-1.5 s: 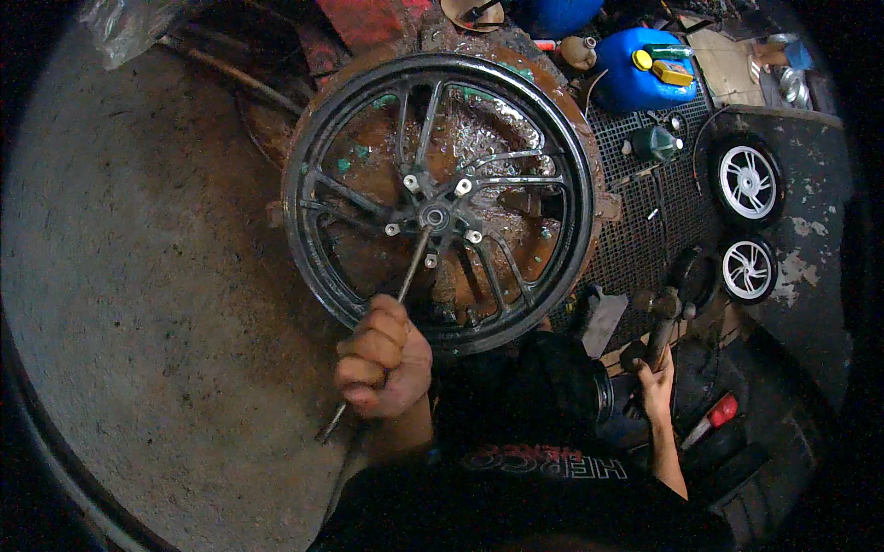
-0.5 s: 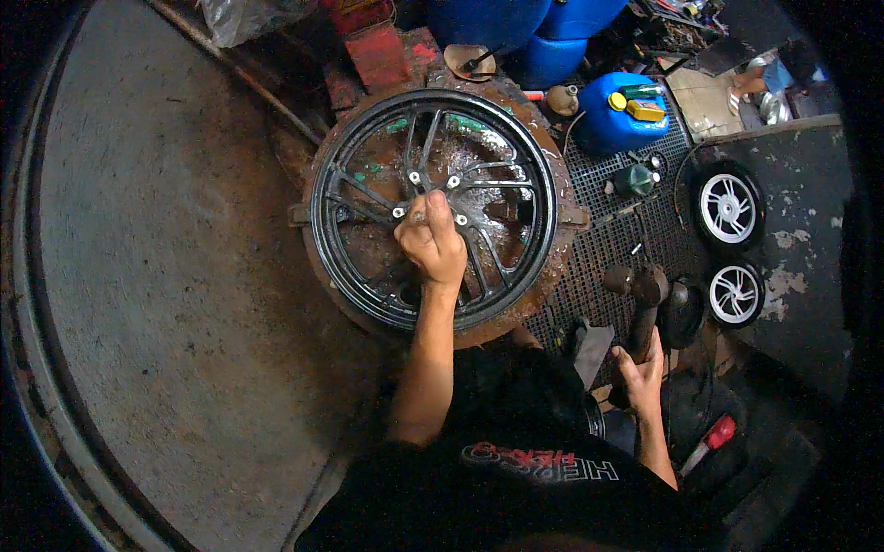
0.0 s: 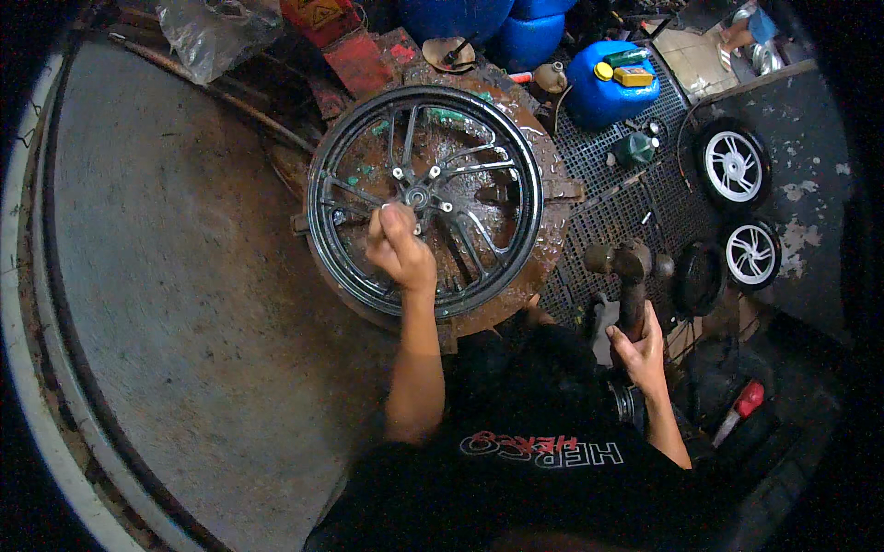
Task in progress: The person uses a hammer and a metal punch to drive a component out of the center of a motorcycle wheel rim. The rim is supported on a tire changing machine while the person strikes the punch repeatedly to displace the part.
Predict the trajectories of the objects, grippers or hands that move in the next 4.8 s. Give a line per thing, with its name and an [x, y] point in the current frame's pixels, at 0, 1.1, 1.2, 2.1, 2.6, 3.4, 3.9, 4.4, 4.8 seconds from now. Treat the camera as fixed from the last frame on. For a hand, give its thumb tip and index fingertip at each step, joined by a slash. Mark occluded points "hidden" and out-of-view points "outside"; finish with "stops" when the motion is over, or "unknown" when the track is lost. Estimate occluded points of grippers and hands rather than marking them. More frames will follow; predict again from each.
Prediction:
ball-peen hammer: [631, 298] [624, 275] [620, 270] [508, 206] [693, 281] [576, 211] [756, 250] [656, 307] [654, 316]
long metal punch rod: [392, 228] [424, 212] [425, 212] [431, 199] [431, 205] [442, 200] [422, 214] [318, 300] [346, 289]
left hand: [386, 205]/[405, 229] [434, 193]/[438, 209] [436, 193]/[440, 209] [451, 186]/[449, 199] [450, 195]/[451, 201] [464, 195]/[453, 210] [450, 204]/[436, 221] [248, 353]/[288, 344] [268, 330]/[304, 325]
right hand: [611, 330]/[631, 297] [599, 317]/[618, 282] [596, 315]/[615, 278] [538, 294]/[534, 239] [547, 293]/[556, 237] [567, 305]/[580, 252] [705, 291]/[732, 247] [643, 330]/[659, 307] [641, 344]/[657, 324]

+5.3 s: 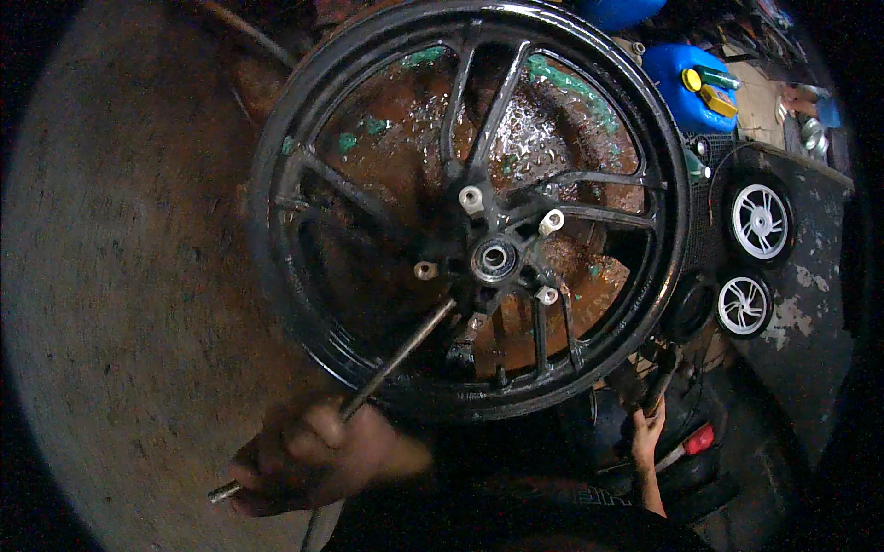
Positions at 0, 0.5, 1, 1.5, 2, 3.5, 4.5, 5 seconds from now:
ball-peen hammer: [659, 384] [667, 384] [660, 386] [690, 385] [767, 398] hidden [772, 391] [751, 393]
long metal punch rod: [348, 408] [383, 419] [451, 417] [491, 245] [541, 286] [528, 251] [481, 482] [519, 423]
left hand: [244, 514]/[302, 499] [313, 525]/[375, 494] [445, 424]/[461, 403] [515, 210]/[511, 207] [609, 292]/[571, 262] [578, 250]/[564, 249] [494, 504]/[490, 452] [562, 410]/[529, 393]
right hand: [638, 410]/[657, 390] [644, 408]/[664, 388] [638, 404]/[659, 381] [666, 407]/[685, 385] [710, 436]/[766, 390] unknown

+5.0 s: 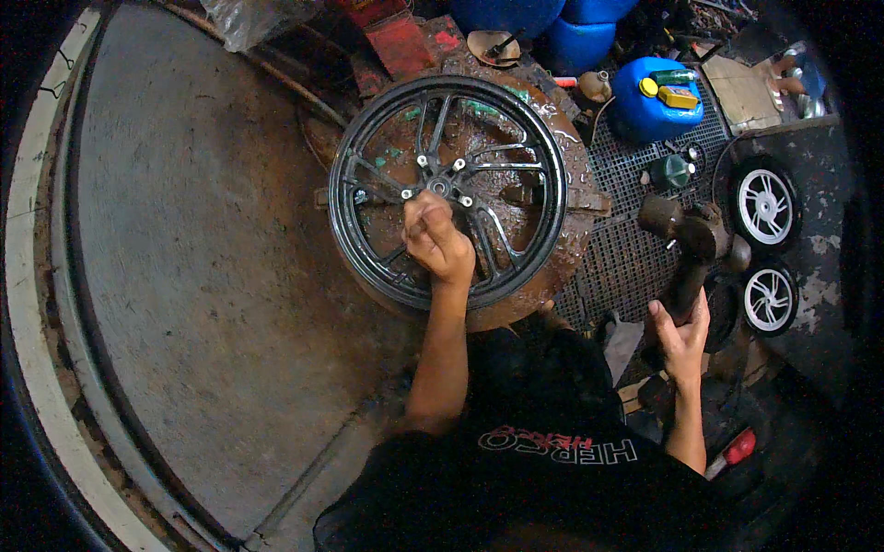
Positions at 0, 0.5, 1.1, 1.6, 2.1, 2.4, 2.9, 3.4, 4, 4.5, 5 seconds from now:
ball-peen hammer: [688, 273] [676, 283] [548, 202] [502, 215] [591, 227] [541, 218] [785, 408] [648, 451] [709, 216] [729, 279] [679, 341]
long metal punch rod: [425, 224] [433, 209] [445, 186] [448, 186] [444, 186] [449, 186] [441, 190] [462, 179] [455, 188] [356, 231] [352, 250]
left hand: [431, 199]/[435, 220] [445, 192]/[447, 203] [473, 176]/[466, 181] [477, 186]/[465, 171] [474, 187]/[462, 177] [471, 177]/[454, 167] [471, 189]/[456, 185] [492, 186]/[478, 172] [486, 189]/[460, 169] [379, 213]/[388, 223] [259, 289]/[301, 286]
right hand: [653, 305]/[675, 267] [638, 322]/[663, 276] [542, 280]/[549, 199] [531, 293]/[521, 238] [582, 309]/[592, 265] [552, 305]/[558, 228] [657, 341]/[705, 240] [585, 346]/[600, 298] [655, 311]/[702, 243] [695, 319]/[728, 288] [662, 361]/[679, 346]

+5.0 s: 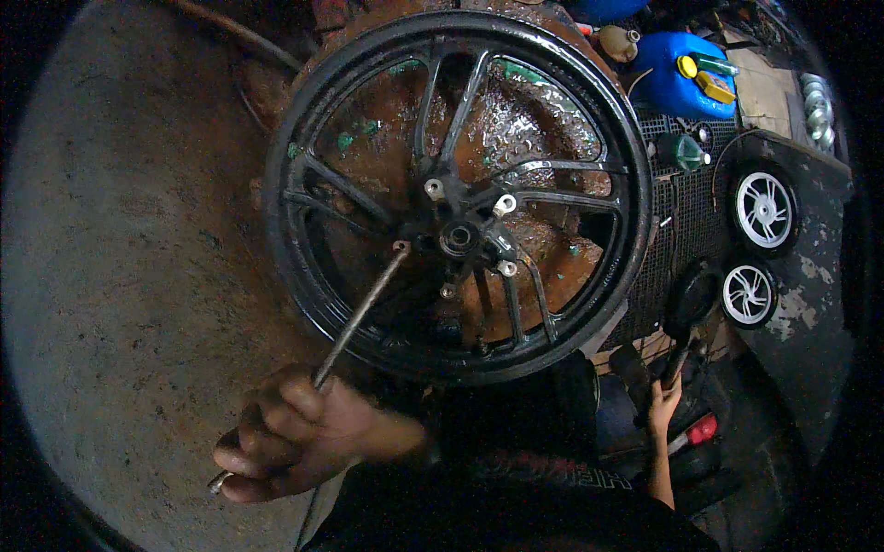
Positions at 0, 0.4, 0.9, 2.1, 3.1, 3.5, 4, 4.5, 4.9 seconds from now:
ball-peen hammer: [675, 364] [669, 362] [669, 352] [663, 376] [714, 352] [732, 369] [734, 368] [705, 407] [696, 394]
long metal punch rod: [323, 373] [361, 356] [337, 423] [424, 377] [685, 370] [714, 364] [688, 383] [663, 412] [654, 402]
black motorcycle wheel rim: [459, 226] [459, 226] [459, 226] [459, 226] [459, 226] [438, 190] [417, 179] [440, 192] [492, 254]
left hand: [217, 494]/[269, 471] [252, 466]/[311, 450] [243, 483]/[298, 480] [385, 394]/[419, 386] [613, 391]/[616, 368] [431, 273]/[404, 252] [409, 258]/[380, 221] [421, 278]/[403, 236] [420, 372]/[415, 322]
right hand: [657, 382]/[674, 368] [646, 384]/[662, 371] [650, 370]/[667, 355] [649, 386]/[657, 386] [713, 344]/[708, 345] [735, 359]/[731, 355] [723, 370]/[721, 368] [692, 405]/[693, 399] [684, 392]/[686, 390]

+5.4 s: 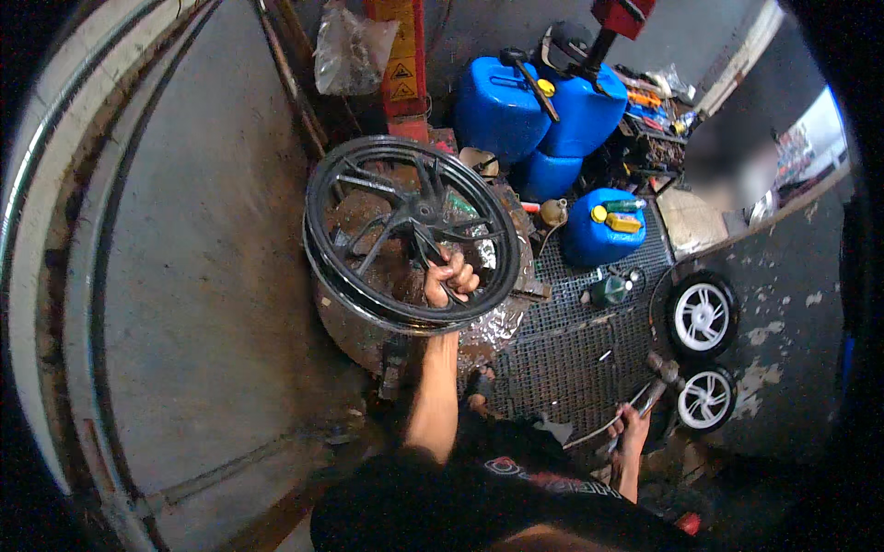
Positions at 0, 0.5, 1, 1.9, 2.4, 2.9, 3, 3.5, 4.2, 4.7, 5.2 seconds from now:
ball-peen hammer: [646, 400] [653, 387] [661, 372] [616, 311] [597, 318] [607, 310] [612, 311] [583, 323] [557, 333] [548, 332] [491, 306]
long metal punch rod: [605, 426] [617, 426] [626, 420] [539, 357] [561, 332] [543, 293] [480, 281] [349, 221] [379, 267] [409, 257] [421, 262]
black motorcycle wheel rim: [417, 224] [417, 242] [411, 247] stops
left hand: [446, 268]/[447, 258] [455, 281]/[453, 271] [434, 293]/[441, 277] [502, 358]/[496, 349] [580, 346]/[570, 320] [529, 291]/[534, 279] [468, 273]/[473, 263] [349, 215]/[358, 236] [378, 256]/[390, 272] [424, 242]/[422, 249] [442, 249]/[426, 259]
right hand: [627, 406]/[634, 401] [638, 398]/[638, 399] [647, 387]/[649, 387] [582, 323]/[592, 321] [556, 339]/[575, 314] [567, 325]/[583, 303] [574, 321]/[588, 308] [557, 342]/[572, 327] [527, 351]/[550, 335] [520, 355]/[541, 341] [480, 344]/[490, 318]

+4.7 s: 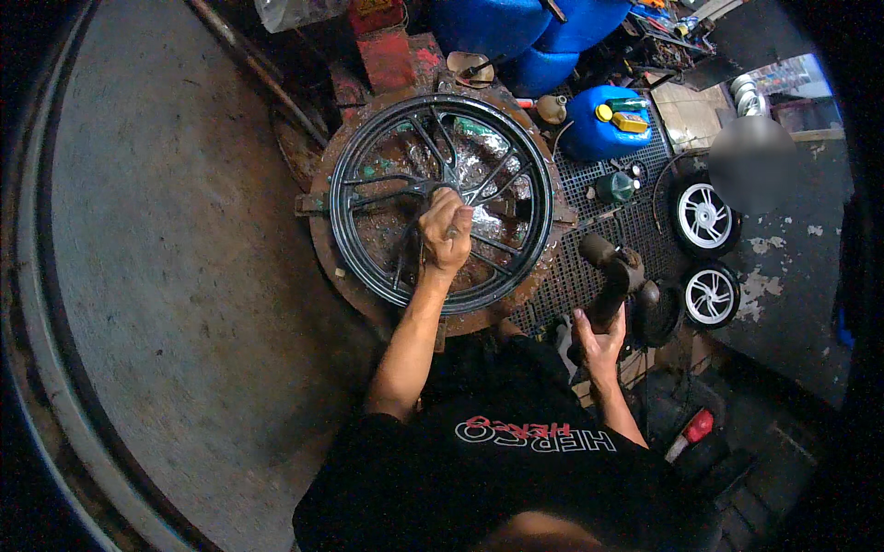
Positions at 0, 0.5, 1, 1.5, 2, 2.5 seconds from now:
ball-peen hammer: [612, 293] [571, 291] [563, 295] [605, 314] [540, 270] [550, 262]
long metal punch rod: [450, 224] [464, 226] [465, 210] [462, 216] [408, 306] [504, 331]
left hand: [468, 205]/[463, 209] [489, 208]/[470, 221] [490, 203]/[473, 212] [480, 209]/[467, 206] [424, 300]/[409, 291] [517, 324]/[513, 318]
right hand: [581, 312]/[600, 296] [552, 320]/[567, 298] [533, 312]/[545, 297] [570, 340]/[591, 318] [543, 291]/[551, 262] [590, 284]/[597, 280]

